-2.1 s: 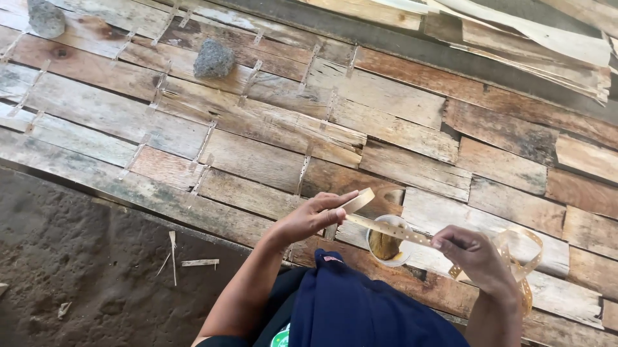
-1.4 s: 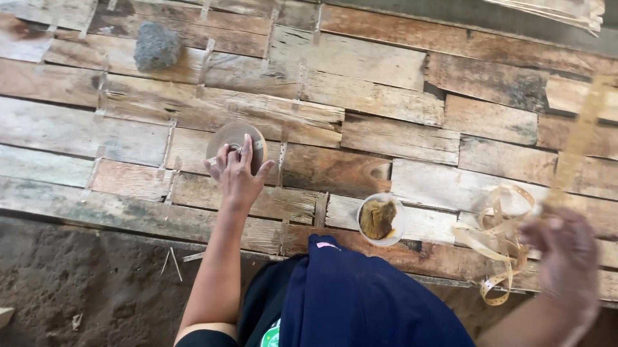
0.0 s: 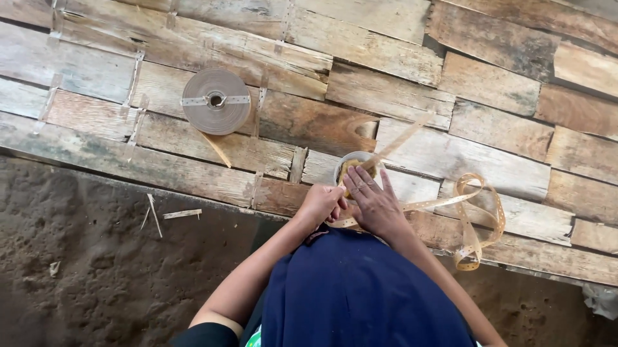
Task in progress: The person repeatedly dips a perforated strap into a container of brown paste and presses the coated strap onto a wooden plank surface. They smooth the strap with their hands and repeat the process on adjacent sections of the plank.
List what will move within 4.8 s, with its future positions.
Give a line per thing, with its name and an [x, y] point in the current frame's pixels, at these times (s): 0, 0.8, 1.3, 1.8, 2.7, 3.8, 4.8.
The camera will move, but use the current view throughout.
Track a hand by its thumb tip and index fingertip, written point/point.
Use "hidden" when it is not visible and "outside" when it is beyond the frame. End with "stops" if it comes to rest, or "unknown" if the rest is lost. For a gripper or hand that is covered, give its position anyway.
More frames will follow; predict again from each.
long perforated tape strip: [425, 204] [367, 269] [393, 195] [321, 223] [320, 223] [327, 221] [327, 221]
left hand: [342, 193]/[348, 204] [330, 259]/[349, 287] [308, 255]/[328, 225] [277, 153]/[282, 151] [281, 152]/[283, 149] [293, 145]/[290, 138] [293, 162]/[300, 146]
right hand: [354, 207]/[344, 177] [362, 201]/[348, 171] [316, 193]/[317, 158] [285, 222]/[286, 217] [285, 193]/[279, 197] [281, 184]/[276, 195] [279, 186]/[277, 199]

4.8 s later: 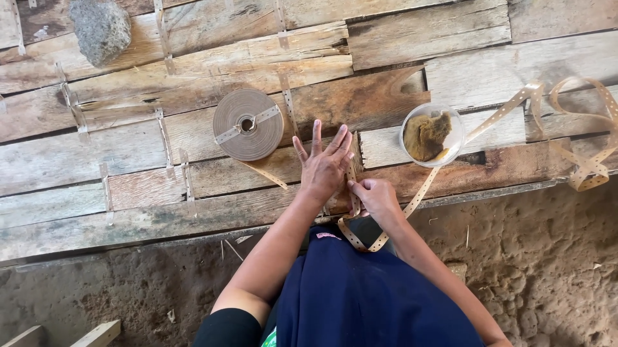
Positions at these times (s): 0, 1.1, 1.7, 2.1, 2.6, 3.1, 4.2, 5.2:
long perforated tape strip: [415, 200] [417, 198] [418, 200] [419, 201] [429, 189] [436, 176] [440, 177] [502, 114]
left hand: [352, 154]/[350, 134] [358, 173]/[351, 136] [359, 188]/[350, 135] [353, 189]/[349, 136] [339, 168]/[354, 124] [377, 102]/[371, 73] [393, 153]/[396, 125] [424, 158]/[416, 110]
right hand: [347, 184]/[351, 198] [353, 188]/[357, 203] [355, 193]/[355, 203] [343, 192]/[350, 203] [358, 187]/[370, 185] [359, 187]/[370, 184] [390, 187]/[391, 182] [434, 139]/[442, 112]

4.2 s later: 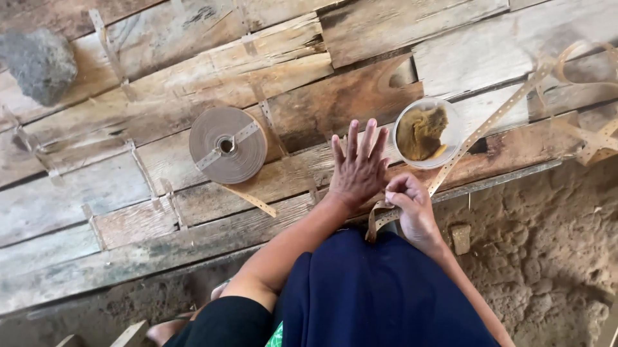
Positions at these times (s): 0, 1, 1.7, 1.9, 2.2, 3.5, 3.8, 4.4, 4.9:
long perforated tape strip: [439, 180] [504, 121] [467, 129] [468, 127] [482, 117] [380, 218] [417, 180] [423, 185] [422, 186]
left hand: [387, 158]/[387, 129] [420, 172]/[407, 116] [407, 166]/[414, 183] [409, 163]/[416, 183] [413, 160]/[418, 175] [382, 200]/[394, 178] [350, 147]/[353, 144] [345, 132]/[341, 131] [346, 131]/[339, 131]
right hand: [387, 194]/[387, 188] [430, 156]/[436, 125] [500, 83]/[483, 60] [516, 78]/[529, 31] [431, 175]/[405, 146] [402, 184]/[396, 153] [366, 201]/[363, 191] [357, 191]/[358, 196] [359, 189]/[358, 196]

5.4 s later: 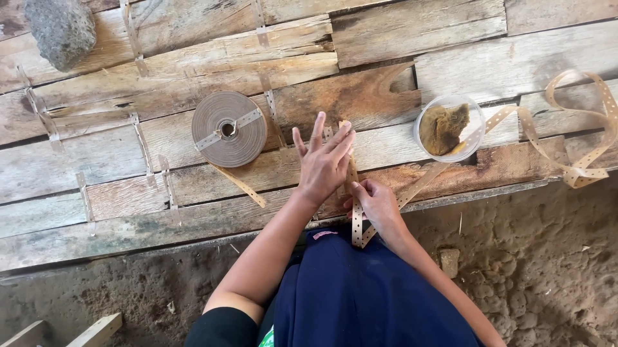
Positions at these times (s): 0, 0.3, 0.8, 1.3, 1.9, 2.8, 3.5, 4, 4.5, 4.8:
long perforated tape strip: [413, 190] [414, 191] [412, 191] [411, 192] [415, 188] [426, 184] [430, 181] [385, 223] [396, 207] [404, 199]
left hand: [351, 147]/[355, 135] [351, 153]/[352, 129] [356, 166]/[351, 132] [358, 179]/[351, 133] [358, 193]/[350, 132] [336, 161]/[351, 123] [351, 127]/[328, 60] [391, 129]/[393, 96] [393, 150]/[403, 123] [408, 180]/[422, 161]
right hand: [353, 182]/[350, 194] [351, 184]/[351, 198] [350, 188]/[352, 200] [352, 188]/[355, 204] [354, 196]/[360, 205] [361, 186]/[369, 183] [350, 190]/[377, 173] [371, 186]/[390, 181] [400, 179]/[404, 173] [424, 186]/[427, 181]

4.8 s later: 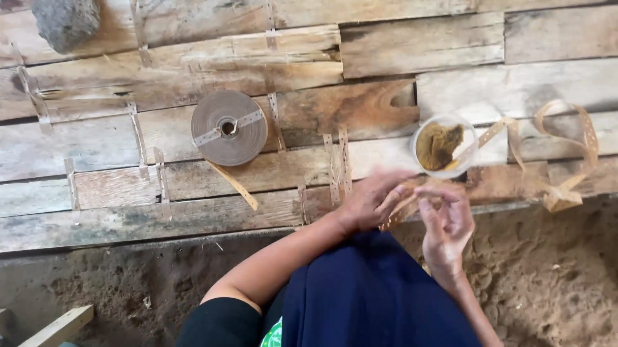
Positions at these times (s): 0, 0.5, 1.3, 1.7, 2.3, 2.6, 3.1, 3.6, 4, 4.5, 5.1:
long perforated tape strip: [401, 208] [479, 183] [473, 120] [472, 191] [521, 185] [518, 184] [524, 187] [541, 200] [483, 213] [486, 196] [363, 190]
left hand: [406, 189]/[420, 173] [418, 210]/[416, 225] [431, 163]/[435, 181] [437, 162]/[437, 188] [433, 166]/[438, 189] [431, 171]/[438, 194] [438, 170]/[441, 197] [464, 188]/[468, 216] [532, 266]/[548, 264] [479, 207]/[489, 198] [365, 75]/[365, 72]
right hand: [422, 197]/[425, 192] [567, 155]/[570, 150] [559, 75]/[548, 51] [616, 71]/outside [448, 175]/[424, 154] [444, 173]/[423, 154] [447, 175]/[435, 149] [444, 170]/[428, 147] [443, 172]/[424, 149] [488, 154]/[464, 123] [394, 145]/[387, 136]

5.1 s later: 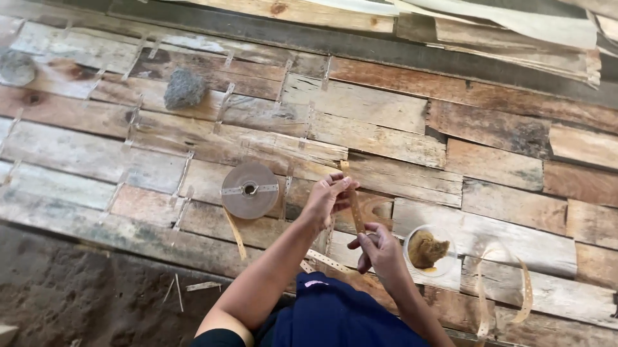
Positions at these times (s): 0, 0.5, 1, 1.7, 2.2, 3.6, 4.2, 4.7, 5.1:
long perforated tape strip: [330, 262] [342, 181] [348, 174] [457, 231] [441, 229] [422, 256] [402, 215] [346, 193] [345, 181]
left hand: [351, 182]/[352, 180] [345, 142]/[344, 140] [356, 133]/[354, 131] [415, 255]/[416, 272] [421, 258]/[419, 274] [424, 268]/[434, 292] [375, 210]/[401, 215] [346, 147]/[341, 140] [350, 135]/[351, 129]
right hand: [360, 235]/[359, 228] [339, 193]/[338, 196] [344, 193]/[342, 195] [486, 216]/[476, 217] [505, 268]/[499, 249] [444, 268]/[424, 239] [401, 219]/[398, 196] [347, 214]/[348, 204] [341, 209]/[339, 212]

